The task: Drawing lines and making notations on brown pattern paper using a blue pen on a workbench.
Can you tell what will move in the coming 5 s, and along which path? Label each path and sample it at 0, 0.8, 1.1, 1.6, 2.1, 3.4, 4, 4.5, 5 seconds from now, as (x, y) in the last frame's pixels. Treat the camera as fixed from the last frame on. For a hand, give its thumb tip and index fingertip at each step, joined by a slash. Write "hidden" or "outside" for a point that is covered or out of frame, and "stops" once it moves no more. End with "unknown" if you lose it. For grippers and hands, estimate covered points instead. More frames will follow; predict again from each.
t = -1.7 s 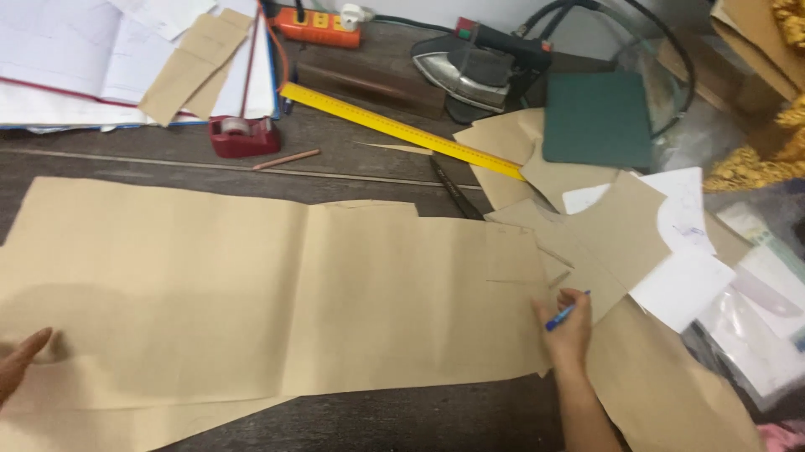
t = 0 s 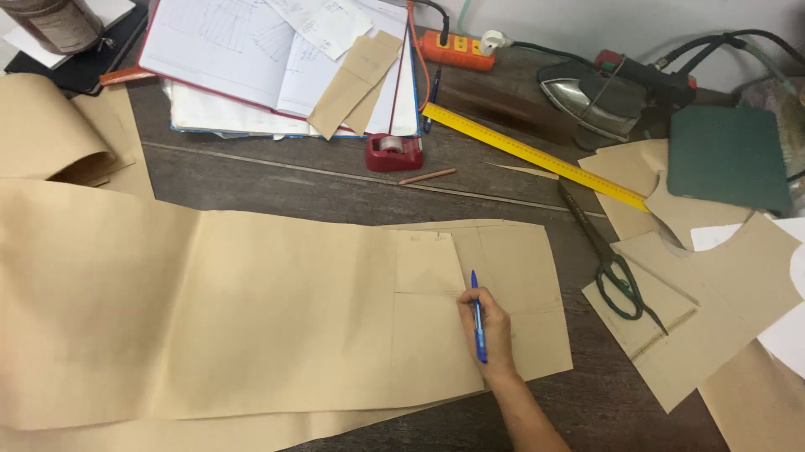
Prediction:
blue pen: (478, 318) (569, 288) (548, 270) (516, 273) (513, 273) (515, 273) (517, 272) (517, 272) (482, 214)
long creased brown paper pattern piece: (163, 314) (238, 318) (238, 331) (204, 320) stops
left hand: (97, 300)/(99, 284) (399, 326)/(378, 292) (398, 326)/(379, 294) (398, 325)/(378, 293) (399, 325)/(378, 293) (399, 324)/(378, 293) (399, 325)/(377, 292) (397, 326)/(376, 293) (403, 324)/(381, 293)
right hand: (462, 306)/(463, 306) (550, 273)/(543, 278) (528, 260)/(523, 257) (496, 263)/(492, 257) (494, 264)/(491, 261) (496, 264)/(492, 261) (500, 263)/(497, 259) (499, 263)/(496, 260) (465, 211)/(460, 202)

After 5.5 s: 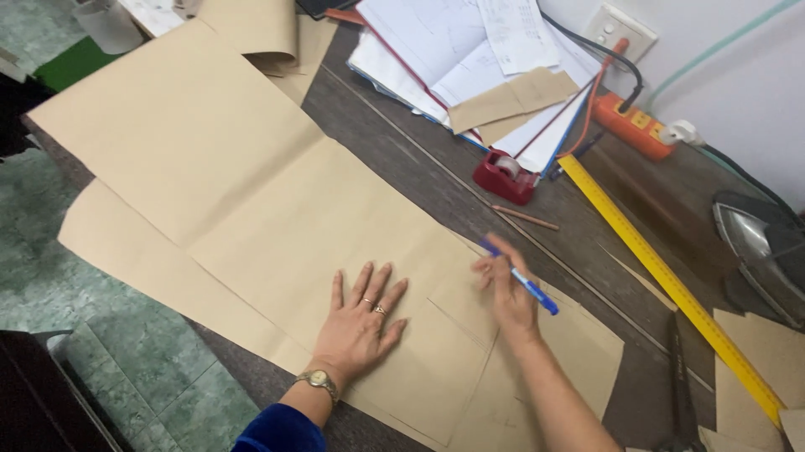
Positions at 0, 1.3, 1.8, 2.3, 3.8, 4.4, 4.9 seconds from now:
blue pen: (519, 277) (539, 313) (590, 308) (624, 305) (738, 430) (683, 396) (687, 403)
long creased brown paper pattern piece: (252, 198) (258, 199) (401, 295) (415, 293) (409, 286) (367, 262) (382, 263)
left hand: (406, 322)/(406, 280) (398, 319)/(395, 276) (316, 273)/(303, 236) (297, 220)/(277, 191) (329, 366)/(362, 344) (199, 272)/(180, 263) (231, 254)/(235, 214)
right hand: (499, 258)/(491, 240) (512, 298)/(520, 292) unknown

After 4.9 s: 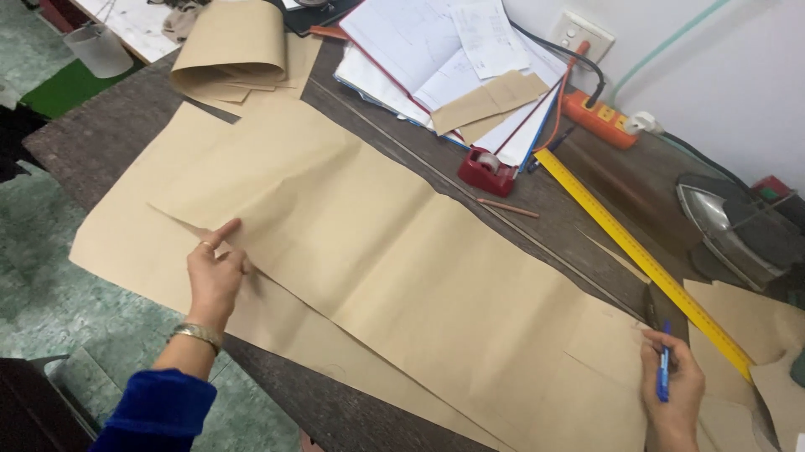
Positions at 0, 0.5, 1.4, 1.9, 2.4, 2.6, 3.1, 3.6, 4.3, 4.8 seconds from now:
blue pen: (664, 364) (608, 327) (575, 299) (431, 312) (511, 308) (511, 307) (511, 307) (510, 307) (510, 308) (557, 309)
long creased brown paper pattern piece: (380, 257) (304, 261) (317, 260) (319, 255) (317, 260) (317, 260) (317, 260) (317, 260) (317, 260) (294, 253)
left hand: (238, 258)/(239, 221) (102, 204)/(27, 153) (253, 259)/(223, 217) (346, 280)/(338, 245) (329, 269)/(315, 236) stops
right hand: (643, 347)/(648, 338) (592, 314)/(592, 302) (563, 293)/(573, 274) (419, 311)/(416, 295) (497, 305)/(499, 289) (499, 305)/(500, 289) (498, 305)/(499, 289) (498, 305)/(499, 289) (497, 305)/(499, 290) (543, 298)/(545, 282)

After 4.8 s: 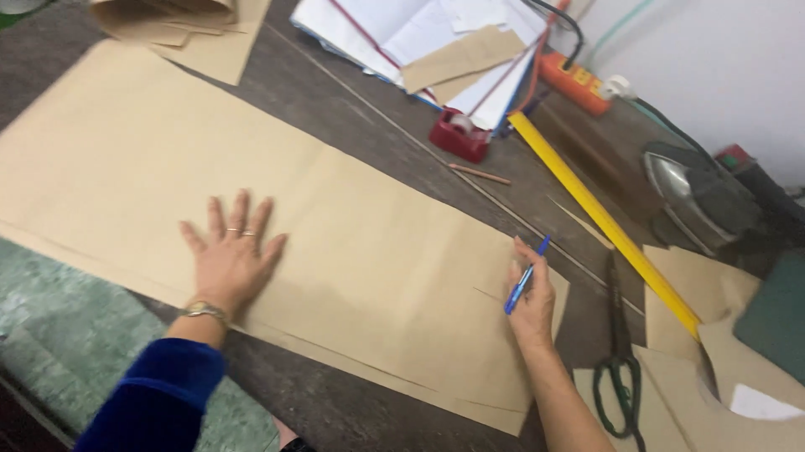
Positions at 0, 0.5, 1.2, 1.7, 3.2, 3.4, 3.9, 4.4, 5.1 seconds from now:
blue pen: (526, 276) (569, 297) (495, 275) (489, 271) (490, 268) stops
long creased brown paper pattern piece: (245, 220) (297, 219) (292, 223) stops
left hand: (283, 237)/(270, 202) (338, 263)/(345, 228) (431, 317)/(441, 283) (427, 314)/(437, 285) stops
right hand: (512, 265)/(515, 249) (565, 275)/(560, 264) (465, 276)/(466, 274) stops

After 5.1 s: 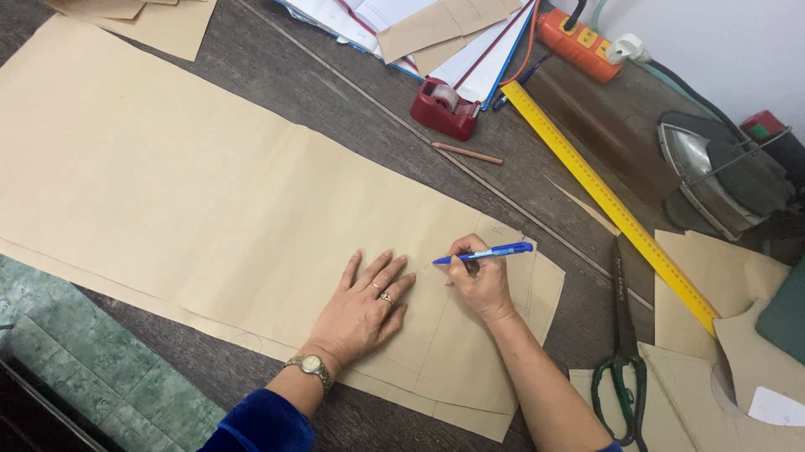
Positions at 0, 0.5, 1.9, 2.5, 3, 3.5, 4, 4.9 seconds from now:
blue pen: (483, 254) (482, 253) (483, 251) (493, 249) (494, 235) (496, 238) (494, 222) (502, 237)
left hand: (403, 308)/(414, 275) (403, 308)/(413, 277) (402, 308)/(413, 276) (403, 310)/(413, 277) (405, 306)/(415, 273) (410, 301)/(413, 258) (452, 282)/(417, 211) (439, 274)/(410, 207)
right hand: (451, 261)/(451, 261) (450, 261)/(450, 261) (452, 258)/(452, 258) (461, 252)/(459, 252) (462, 239)/(464, 237) (466, 238)/(465, 236) (464, 232)/(464, 234) (461, 242)/(463, 238)

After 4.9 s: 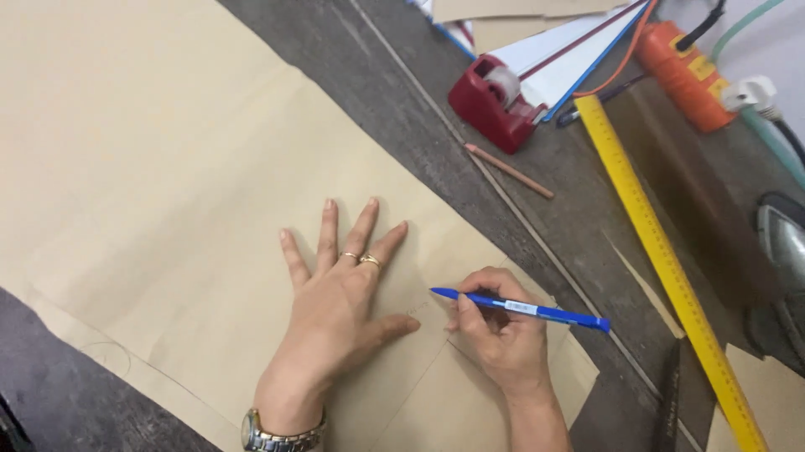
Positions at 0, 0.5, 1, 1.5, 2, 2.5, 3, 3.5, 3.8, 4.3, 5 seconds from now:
left hand: (417, 328)/(402, 225) (401, 297)/(393, 220) stops
right hand: (460, 297)/(464, 292) (471, 297)/(465, 294) (459, 308)/(454, 307) (460, 307)/(453, 306) (457, 304)/(450, 304) (456, 306)/(452, 305) (464, 299)/(460, 300) (468, 300)/(463, 298) stops

